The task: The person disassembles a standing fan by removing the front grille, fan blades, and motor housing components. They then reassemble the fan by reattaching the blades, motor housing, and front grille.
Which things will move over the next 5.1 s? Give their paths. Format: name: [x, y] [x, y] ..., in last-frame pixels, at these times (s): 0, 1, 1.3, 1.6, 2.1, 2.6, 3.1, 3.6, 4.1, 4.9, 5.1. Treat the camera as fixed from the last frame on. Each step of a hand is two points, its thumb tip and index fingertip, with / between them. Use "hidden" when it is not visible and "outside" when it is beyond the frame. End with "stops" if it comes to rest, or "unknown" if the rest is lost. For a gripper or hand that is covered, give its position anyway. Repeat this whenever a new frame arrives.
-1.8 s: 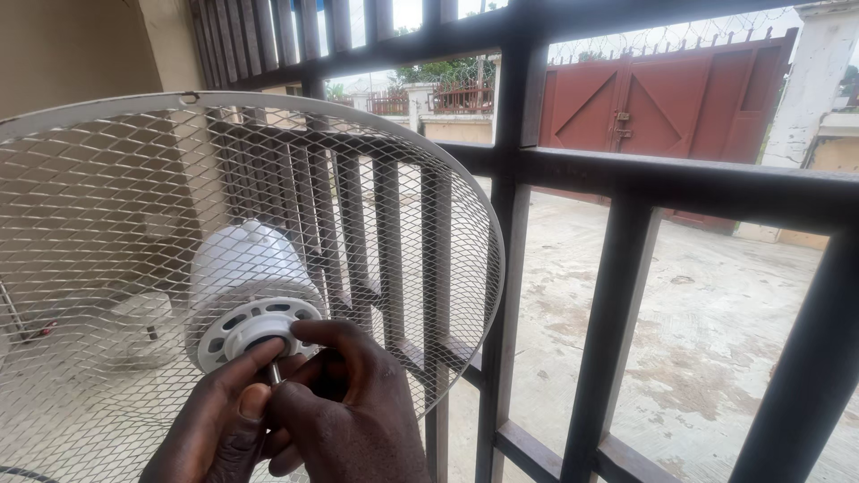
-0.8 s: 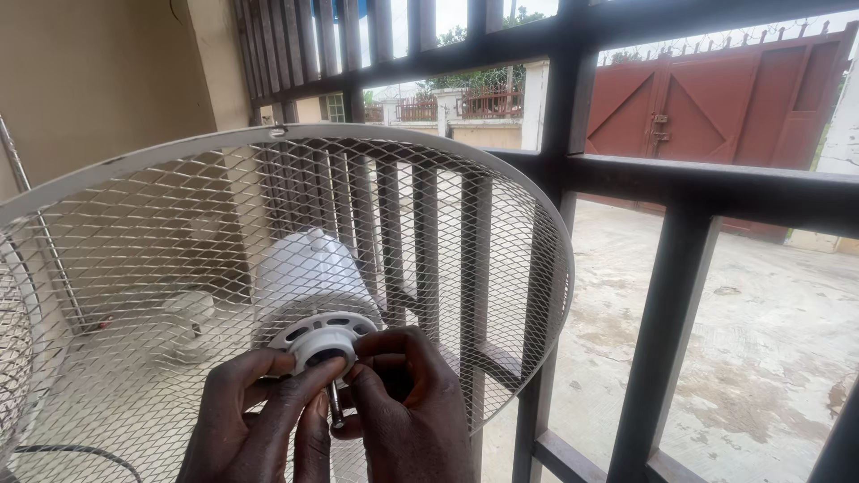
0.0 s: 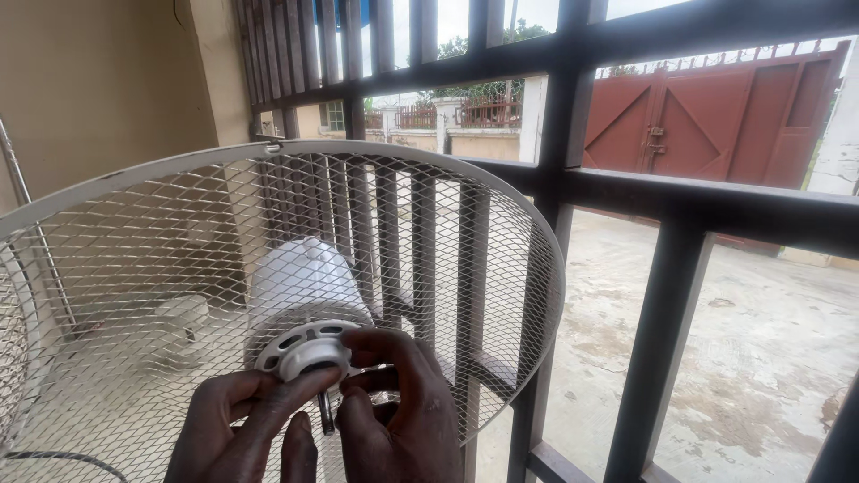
white plastic locking ring: [314, 362] [366, 432] outside outside outside outside outside outside outside outside outside
left hand: [308, 430]/[331, 385] [297, 435]/[295, 400] [273, 462]/[305, 465] outside/[301, 478] outside outside outside outside outside outside outside
right hand: [355, 387]/[351, 343] [359, 416]/[355, 382] [357, 450]/[344, 419] outside/[350, 459] outside outside outside outside outside outside outside

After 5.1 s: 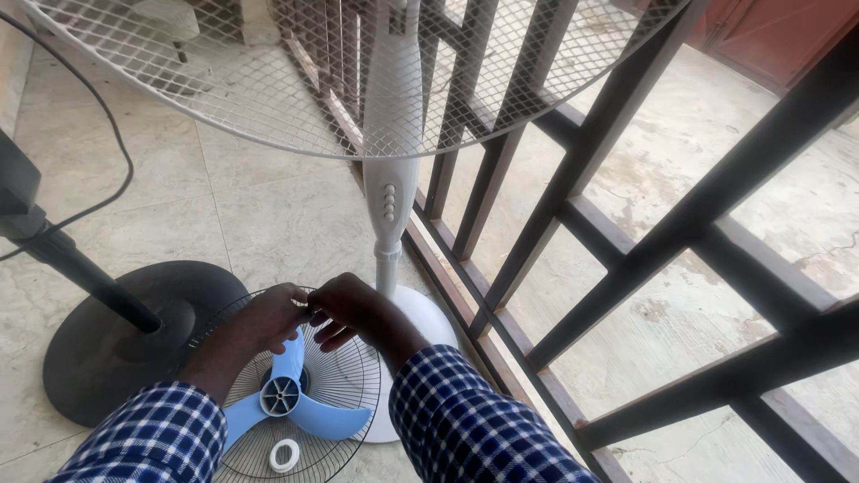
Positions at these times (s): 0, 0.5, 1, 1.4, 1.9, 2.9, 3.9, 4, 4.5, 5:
white mesh rear grille with perforated hub: [369, 60] [369, 60] [369, 60] [369, 60] [369, 60] outside outside outside outside outside
left hand: [319, 303]/[319, 314] [350, 225]/[338, 231] outside outside outside outside outside outside outside outside
right hand: [308, 302]/[312, 314] [312, 220]/[336, 230] outside outside outside outside outside outside outside outside

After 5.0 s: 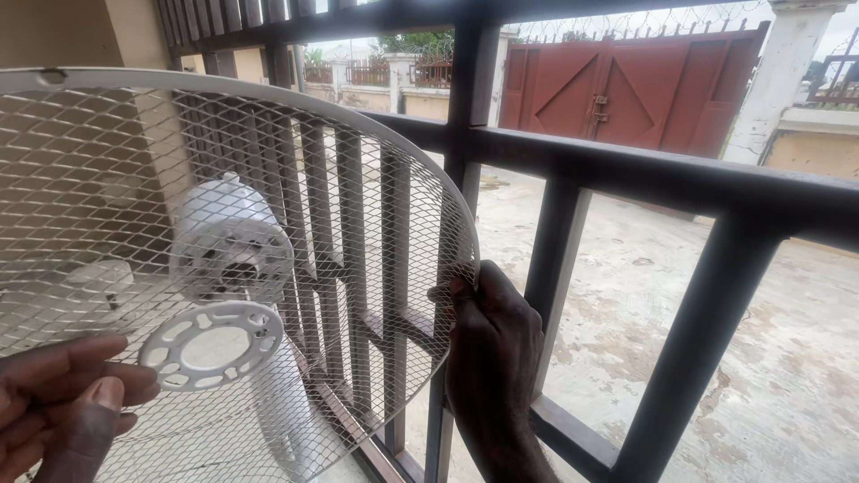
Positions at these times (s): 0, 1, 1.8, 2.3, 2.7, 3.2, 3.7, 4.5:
white mesh rear grille with perforated hub: [212, 346] outside outside outside outside outside outside outside
left hand: [108, 381]/[105, 353] outside outside outside outside outside outside outside
right hand: [463, 278]/[450, 300] outside outside outside outside outside outside [302, 377]/[301, 367]

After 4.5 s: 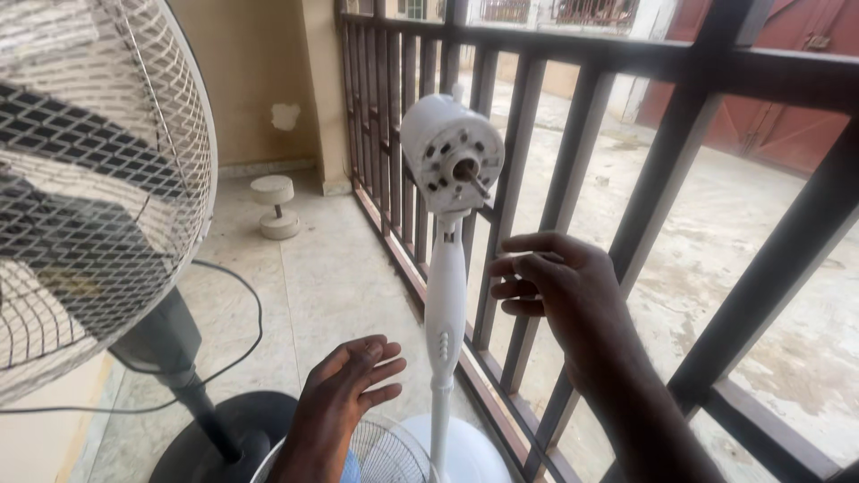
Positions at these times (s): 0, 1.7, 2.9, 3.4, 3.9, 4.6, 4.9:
white front grille with Jump logo: [74, 188] [74, 188] [74, 188] [74, 188] outside outside outside
right hand: [514, 254]/[504, 250] [205, 301]/[207, 277] [308, 266]/[328, 232] [266, 262]/[295, 245] [129, 241]/[219, 232] [150, 235]/[221, 246] [159, 226]/[213, 248]

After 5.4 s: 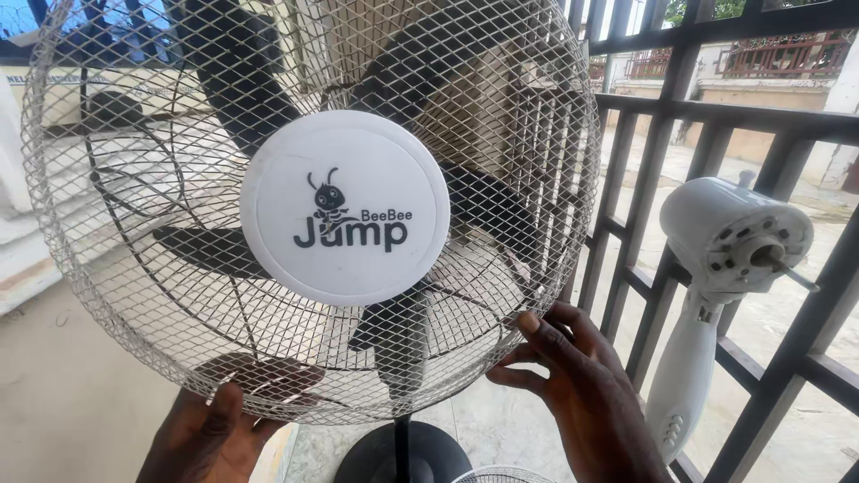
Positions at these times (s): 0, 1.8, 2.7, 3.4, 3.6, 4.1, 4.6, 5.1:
white front grille with Jump logo: [345, 208] [366, 255] [336, 309] [346, 305] [346, 301] [358, 280] [388, 161] [386, 206]
left hand: [230, 377]/[248, 327] outside outside [418, 136]/[366, 7] [414, 132]/[369, 4] [421, 112]/outside [412, 98]/outside [400, 87]/outside
right hand: [526, 308]/[524, 323] [630, 52]/[622, 24] [569, 120]/[562, 162] [568, 117]/[561, 155] [571, 113]/[553, 151] outside/[468, 11] outside outside

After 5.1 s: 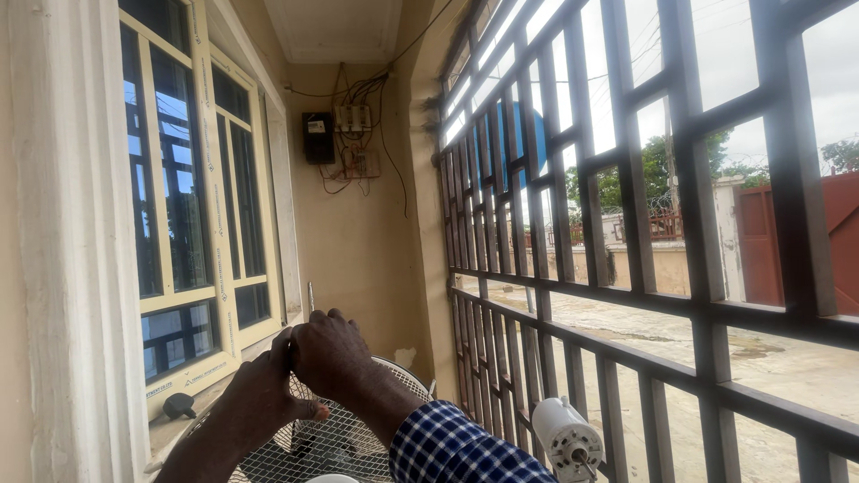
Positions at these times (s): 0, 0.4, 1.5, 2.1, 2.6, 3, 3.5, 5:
white front grille with Jump logo: [331, 463] [321, 482] [346, 440] [350, 460] outside outside outside outside
left hand: [335, 415]/[304, 339] [320, 427]/[288, 357] [191, 414]/[186, 406] [168, 418]/[171, 410] [165, 438]/[171, 423] [178, 448]/[176, 442] outside outside
right hand: [289, 354]/[302, 353] [301, 345]/[296, 354] [430, 333]/[435, 338] [458, 332]/[443, 331] [452, 346]/[442, 346] [463, 358]/[454, 357] [475, 418]/[466, 415] outside

